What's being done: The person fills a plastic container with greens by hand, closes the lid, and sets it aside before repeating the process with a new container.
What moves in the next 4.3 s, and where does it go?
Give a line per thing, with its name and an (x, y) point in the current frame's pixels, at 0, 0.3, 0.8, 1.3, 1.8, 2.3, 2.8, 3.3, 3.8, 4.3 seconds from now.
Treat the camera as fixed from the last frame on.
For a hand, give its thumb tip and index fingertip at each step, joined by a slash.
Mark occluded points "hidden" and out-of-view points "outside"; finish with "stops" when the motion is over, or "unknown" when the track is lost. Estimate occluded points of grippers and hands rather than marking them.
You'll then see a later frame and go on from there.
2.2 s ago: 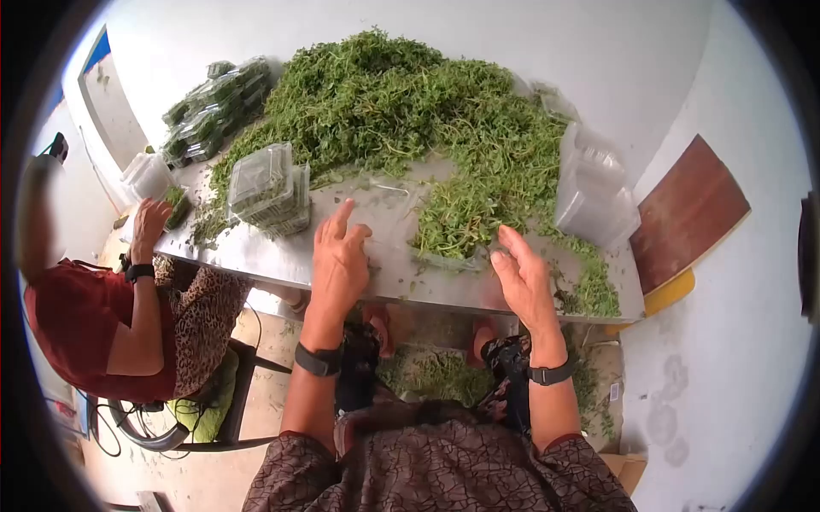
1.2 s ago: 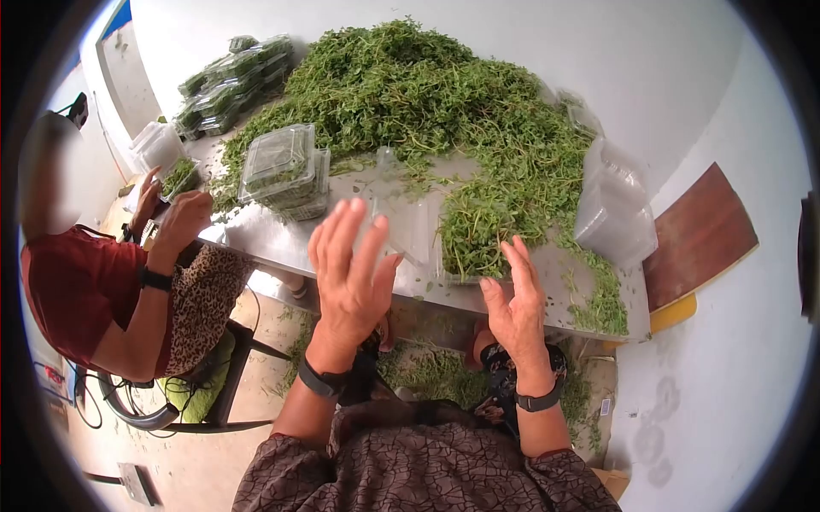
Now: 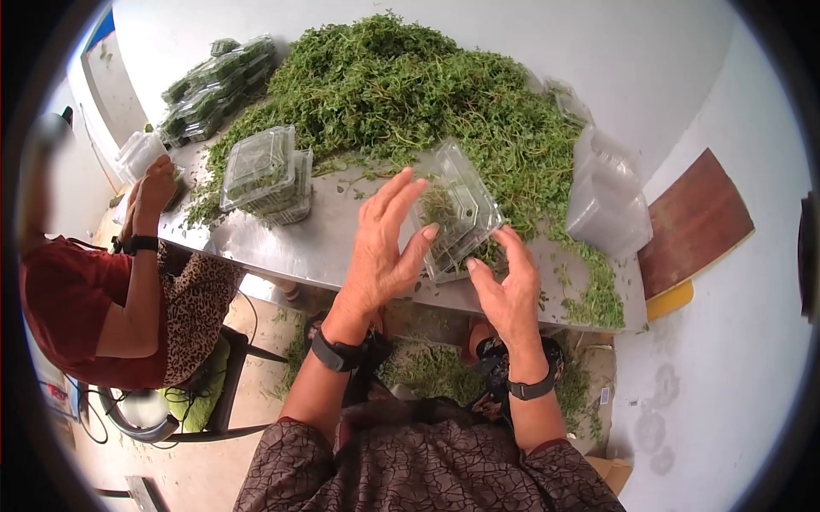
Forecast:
clear plastic clamshell container: (457, 223) (456, 232) (449, 241) (448, 240) (446, 238) (451, 252) (452, 267) (460, 274) (465, 276) (467, 276)
bunch of leafy greens: (459, 228) (457, 231) (450, 241) (449, 240) (446, 235) (447, 248) (441, 250) (442, 247) (453, 248) (458, 245)
left hand: (431, 228)/(420, 181) (433, 234)/(403, 190) (403, 239)/(387, 218) (405, 232)/(394, 205) (403, 231)/(396, 212) (407, 267)/(402, 253) (405, 304)/(401, 274) (390, 250)/(400, 235) (409, 246)/(434, 234) (420, 246)/(421, 243)
right hand: (472, 264)/(499, 231) (479, 260)/(497, 221) (508, 257)/(510, 228) (499, 260)/(499, 218) (495, 255)/(486, 212) (514, 267)/(509, 229) (519, 297)/(512, 289) (511, 296)/(504, 291) stops

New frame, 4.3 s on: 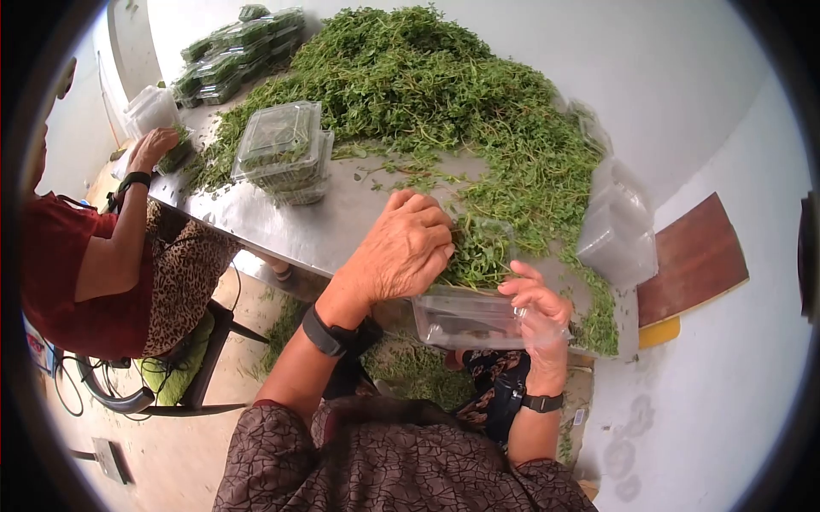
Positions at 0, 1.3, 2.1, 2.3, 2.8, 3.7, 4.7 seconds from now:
clear plastic clamshell container: (482, 287) (466, 291) (459, 294) stops
bunch of leafy greens: (478, 255) (469, 254) (463, 254) (463, 254) (454, 253) (437, 258) (439, 251)
left hand: (440, 251)/(441, 247) (438, 255)/(447, 244) (404, 228)/(419, 205) (395, 241)/(407, 212) (416, 244)/(416, 240) (416, 241)/(415, 236) (414, 234)/(415, 230)
right hand: (515, 311)/(514, 306) (476, 250)/(482, 232) (511, 239)/(509, 214) (493, 255)/(482, 227) (485, 265)/(477, 244) (444, 237)/(434, 234) (446, 230)/(442, 227)

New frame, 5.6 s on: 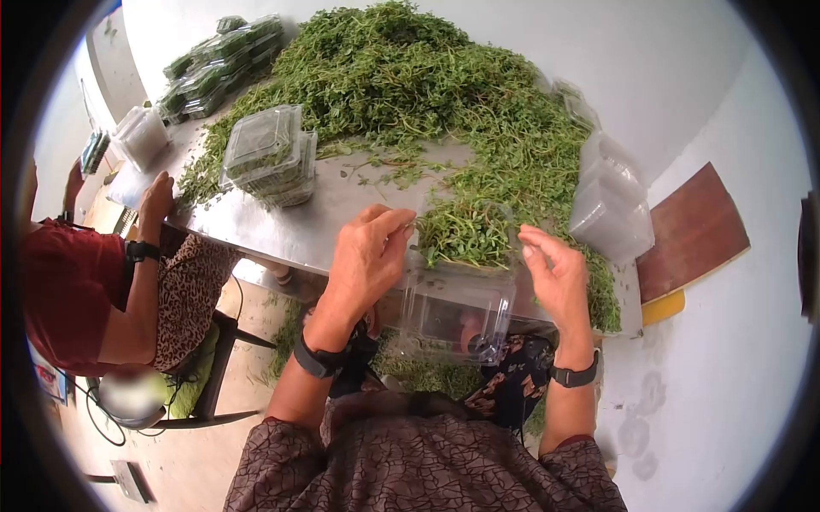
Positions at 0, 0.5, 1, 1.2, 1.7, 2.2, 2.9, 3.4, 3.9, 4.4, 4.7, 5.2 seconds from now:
clear plastic clamshell container: (461, 271) (464, 269) (464, 270) (465, 269) (464, 269) (464, 272) (462, 281) (484, 235) (476, 222) (472, 228) (473, 236) (474, 236)
bunch of leafy greens: (465, 234) (467, 234) (471, 232) (470, 232) (470, 234) (469, 232) (468, 234) (475, 232) (476, 222) (472, 228) (473, 236) (474, 237)
left hand: (403, 228)/(408, 214) (415, 225)/(420, 217) (436, 242)/(436, 232) (435, 256)/(435, 235) (433, 257)/(435, 241) (414, 259)/(433, 235) (410, 293)/(432, 245) (431, 266)/(434, 239) (433, 215)/(428, 183) (434, 220)/(442, 194) (436, 229)/(443, 197) (438, 233)/(445, 197)
right hand: (527, 249)/(523, 235) (520, 253)/(517, 245) (519, 252)/(516, 236) (529, 243)/(526, 224) (522, 244)/(517, 225) (534, 296)/(532, 258) (501, 336)/(507, 297) (520, 260)/(519, 260) (516, 224)/(511, 209) (513, 236)/(508, 199) (513, 214)/(509, 174) (500, 199)/(482, 167)

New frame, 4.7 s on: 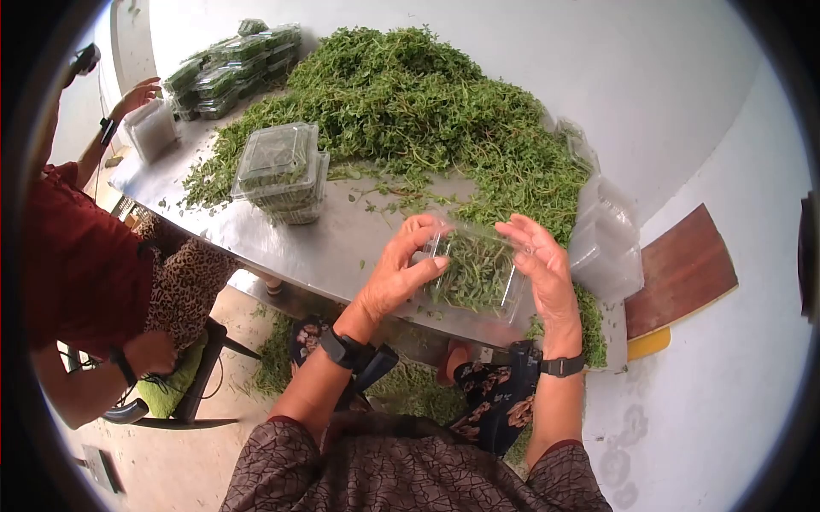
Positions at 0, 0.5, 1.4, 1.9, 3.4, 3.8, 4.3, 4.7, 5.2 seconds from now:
clear plastic clamshell container: (475, 271) (477, 272) (472, 279) (466, 280) (471, 294) (463, 300) (441, 348) (447, 375) (456, 385)
bunch of leafy greens: (475, 271) (477, 272) (472, 279) (466, 280) (471, 294) (463, 300) (441, 348) (447, 375) (456, 385)
left hand: (442, 262)/(449, 232) (444, 267)/(452, 232) (450, 255)/(459, 235) (445, 254)/(455, 243) (426, 237)/(422, 229) (431, 236)/(432, 244) (396, 291)/(398, 300) (408, 327)/(406, 334) (412, 347)/(407, 351)
right hand: (515, 254)/(513, 214) (505, 239)/(489, 206) (484, 242)/(469, 229) (508, 243)/(506, 220) (524, 283)/(525, 272) (525, 276)/(520, 270) (497, 315)/(491, 327) (494, 339)/(493, 351) (503, 356)/(509, 366)

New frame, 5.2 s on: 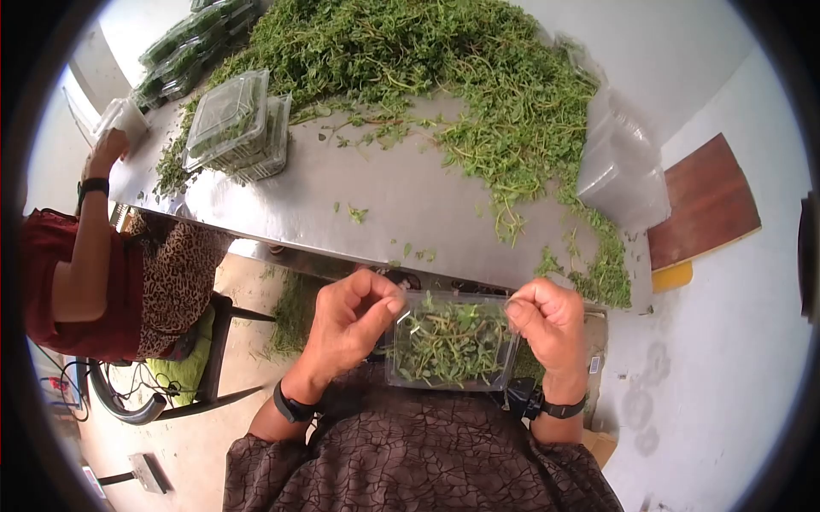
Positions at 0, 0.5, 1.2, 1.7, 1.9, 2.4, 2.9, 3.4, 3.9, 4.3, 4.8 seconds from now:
clear plastic clamshell container: (452, 340) (446, 349) (438, 346) (437, 344) (437, 347) stops
bunch of leafy greens: (452, 340) (446, 349) (438, 346) (437, 344) (437, 347) stops
left hand: (396, 299)/(392, 304) (387, 311)/(379, 317) (374, 306)/(377, 307) (375, 307)/(382, 299) (378, 312)/(386, 304) (372, 314)/(382, 309) (378, 316)/(386, 303) (379, 316)/(389, 301) (375, 316)/(385, 307) (377, 319)/(384, 306) (377, 310)/(382, 301)
right hand: (507, 303)/(515, 314) (505, 307)/(513, 319) (508, 318)/(502, 317) (507, 316)/(503, 310) (505, 319)/(502, 315) (501, 331)/(494, 321) (502, 328)/(492, 318) stops

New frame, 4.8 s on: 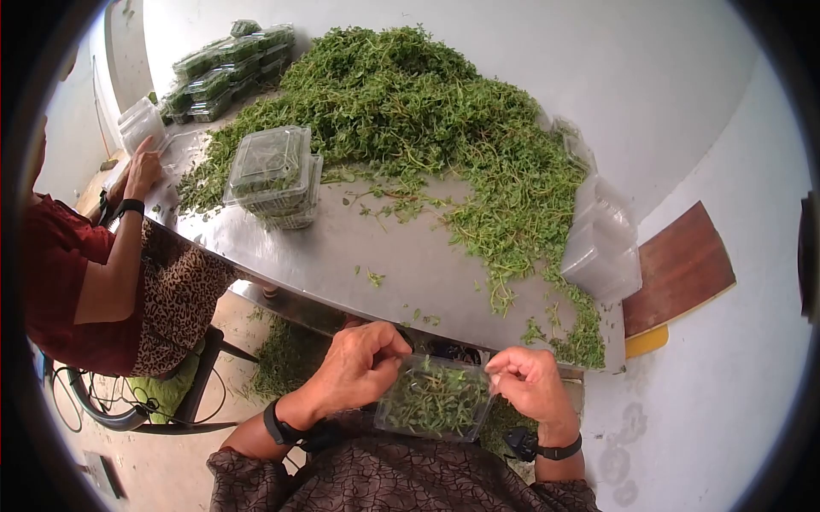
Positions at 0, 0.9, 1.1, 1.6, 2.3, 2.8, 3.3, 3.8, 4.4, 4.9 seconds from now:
clear plastic clamshell container: (436, 398) (445, 322) (442, 308) (447, 266) (437, 254) (433, 254) (398, 243) (359, 207) (367, 183) (366, 186)
bunch of leafy greens: (436, 398) (445, 322) (442, 308) (449, 268) (437, 256) (433, 254) (398, 243) (359, 210) (366, 186) (365, 189)
left hand: (391, 361)/(396, 354) (390, 277)/(400, 268) (388, 266)/(397, 257) (383, 239)/(385, 218) (397, 255)/(383, 219) (417, 259)/(392, 216) (428, 310)/(439, 268) (380, 244)/(392, 215) (380, 225)/(389, 188) (403, 266)/(408, 236)
right hand: (494, 378)/(487, 371) (519, 303)/(513, 296) (509, 292)/(504, 286) (507, 263)/(501, 258) (498, 259)/(494, 240) (471, 270)/(472, 246) (445, 271)/(438, 247) (446, 293)/(432, 275) (436, 299)/(430, 277) (440, 307)/(437, 285)

